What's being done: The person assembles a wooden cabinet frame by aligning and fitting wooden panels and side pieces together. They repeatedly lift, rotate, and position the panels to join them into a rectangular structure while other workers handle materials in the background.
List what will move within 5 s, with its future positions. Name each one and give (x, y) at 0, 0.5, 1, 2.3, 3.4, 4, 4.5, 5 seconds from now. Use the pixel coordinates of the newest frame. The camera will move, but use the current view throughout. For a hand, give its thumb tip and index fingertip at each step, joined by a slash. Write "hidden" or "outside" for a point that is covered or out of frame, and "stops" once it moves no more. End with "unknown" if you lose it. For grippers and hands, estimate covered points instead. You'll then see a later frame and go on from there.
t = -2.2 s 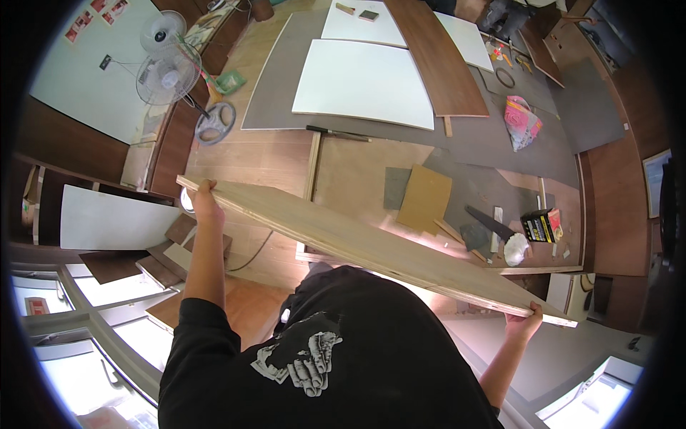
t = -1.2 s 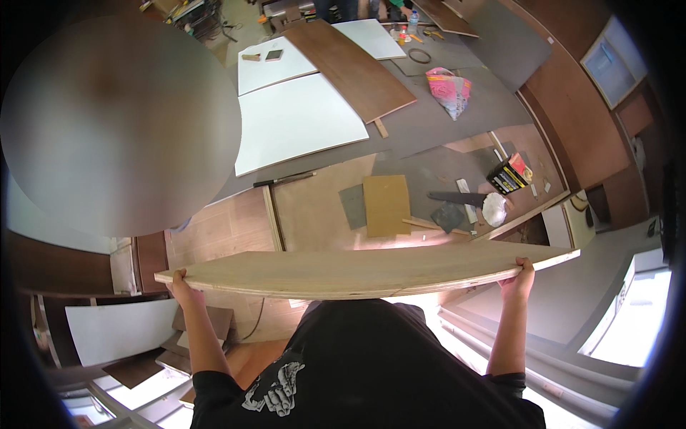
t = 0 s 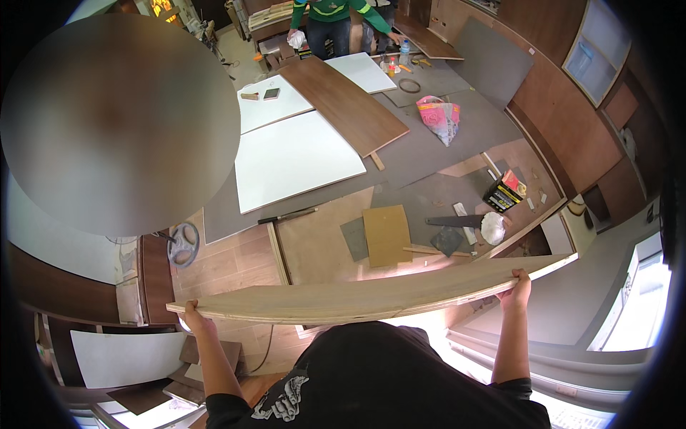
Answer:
left hand: (194, 302)/(182, 298) (194, 303)/(183, 298) (195, 303)/(181, 298) (196, 305)/(182, 301) (196, 306)/(180, 301) (194, 306)/(184, 301) (195, 299)/(186, 299) (197, 282)/(185, 280)
right hand: (515, 269)/(511, 265) (517, 269)/(512, 266) (517, 268)/(513, 265) (519, 268)/(513, 265) (517, 270)/(512, 266) (516, 273)/(514, 269) (517, 268)/(513, 265) (517, 249)/(503, 268)

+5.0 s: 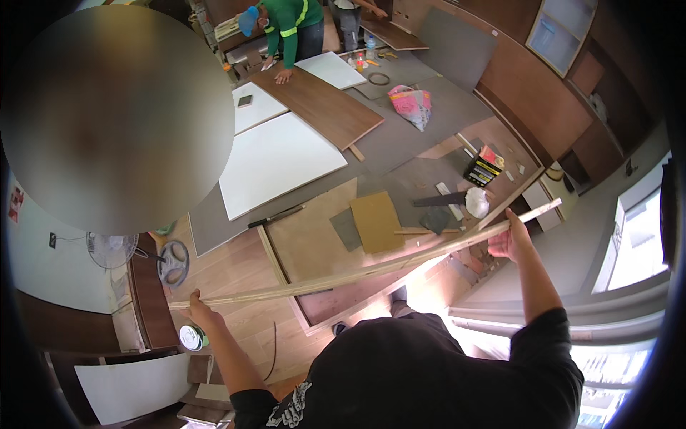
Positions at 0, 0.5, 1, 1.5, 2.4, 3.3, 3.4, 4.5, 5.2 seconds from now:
large plywood panel with one white face: (364, 273) (376, 263) (346, 270) (318, 274) (332, 271) (365, 273) (364, 272) (360, 275) (365, 271)
left hand: (198, 290)/(184, 291) (179, 281)/(175, 288) (306, 303)/(319, 310) (307, 308)/(293, 296) (319, 285)/(297, 262) (310, 301)/(300, 281) (309, 301)/(299, 281) (311, 303)/(311, 278) (313, 300)/(314, 274)
right hand: (507, 212)/(496, 232) (446, 249)/(450, 235) (425, 254)/(413, 227) (423, 247)/(418, 228) (417, 260)/(412, 242) (455, 261)/(453, 239) (454, 260)/(452, 238) (457, 263)/(448, 245) (451, 266)/(453, 246)

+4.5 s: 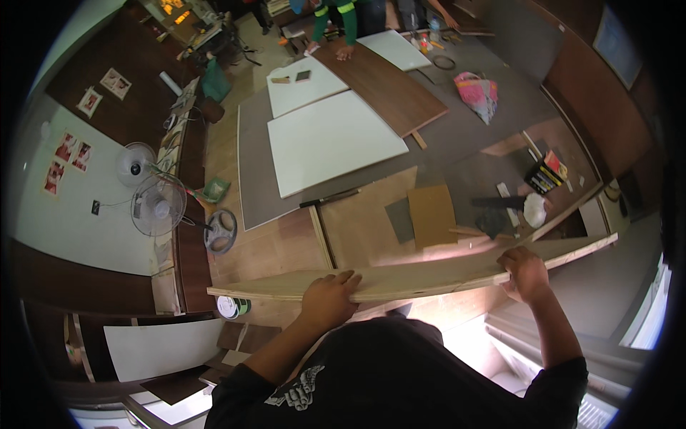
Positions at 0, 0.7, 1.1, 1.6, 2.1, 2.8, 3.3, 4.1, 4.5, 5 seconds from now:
large plywood panel with one white face: (407, 281) (414, 277) (408, 280) (373, 276) (290, 269) (272, 259) (278, 263) (297, 280) (293, 282) (289, 281)
left hand: (353, 303)/(357, 278) (356, 301)/(361, 274) (354, 306)/(355, 295) (341, 293)/(341, 288) (248, 266)/(253, 264) (241, 250)/(250, 237) (266, 297)/(264, 302) (338, 315)/(342, 311) (304, 311)/(304, 312) (331, 325)/(336, 321)
right hand: (506, 282)/(501, 262) (500, 285)/(506, 263) (526, 276)/(528, 266) (528, 271)/(528, 260) (439, 335)/(434, 322) (376, 334)/(382, 329) (364, 324)/(380, 323) (358, 323)/(377, 317) (350, 325)/(370, 321) (348, 328)/(365, 318)

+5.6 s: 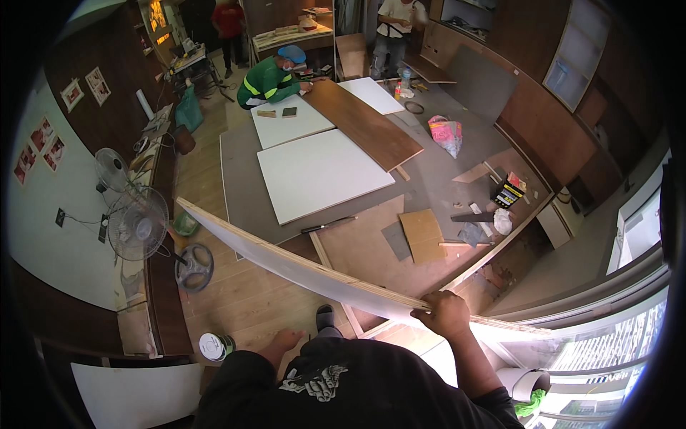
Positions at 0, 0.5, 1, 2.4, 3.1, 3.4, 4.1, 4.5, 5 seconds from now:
left hand: (302, 333)/(294, 337) (343, 344)/(337, 342) (300, 345)/(296, 345) (304, 337)/(300, 338) stops
right hand: (414, 313)/(423, 303) (412, 317)/(421, 306) (412, 318)/(420, 308) (410, 321)/(418, 312) (412, 321)/(419, 311) (412, 321)/(420, 311) (410, 325)/(418, 317) stops

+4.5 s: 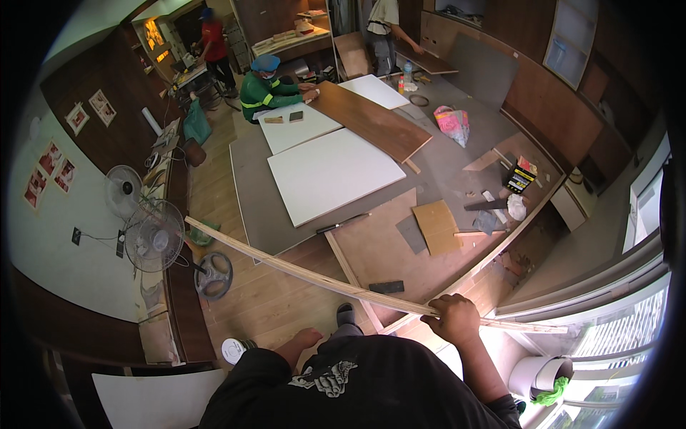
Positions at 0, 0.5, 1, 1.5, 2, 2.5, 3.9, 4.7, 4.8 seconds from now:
large plywood panel with one white face: (352, 291) (350, 292) (354, 294) (364, 299) (366, 297) (356, 295) (358, 294) (348, 291) (348, 292)
left hand: (324, 336)/(319, 337) (323, 337)/(319, 338) (321, 339)/(318, 339) (322, 327)/(315, 340) (320, 334)/(311, 339) (324, 333)/(316, 338) (349, 335)/(346, 338) (319, 308)/(317, 308) (296, 299)/(294, 298)

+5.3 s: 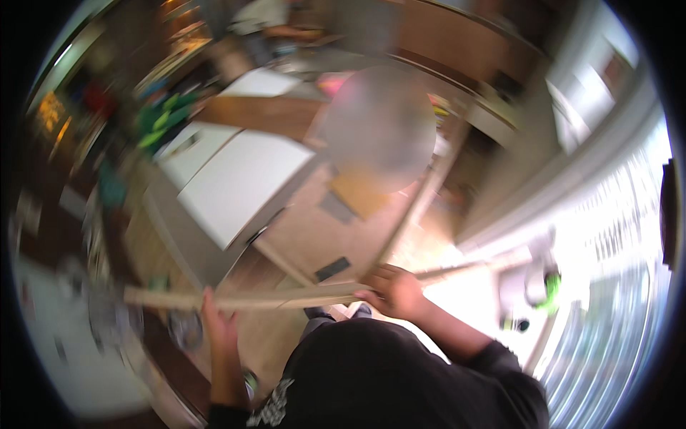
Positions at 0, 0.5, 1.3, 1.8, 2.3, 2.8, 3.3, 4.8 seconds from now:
large plywood panel with one white face: (327, 294) (350, 286) (340, 289) (329, 293) (286, 300) stops
left hand: (205, 296)/(210, 289) (187, 276)/(206, 278) (195, 281)/(209, 281) (202, 291)/(215, 285) (220, 289)/(223, 290) (219, 282)/(219, 289) stops
right hand: (357, 297)/(363, 285) (365, 300)/(376, 304) (404, 279)/(385, 291) (404, 273)/(382, 286) (419, 270)/(397, 280) (420, 262)/(401, 283) (419, 267)/(400, 285) (389, 294)/(388, 281)

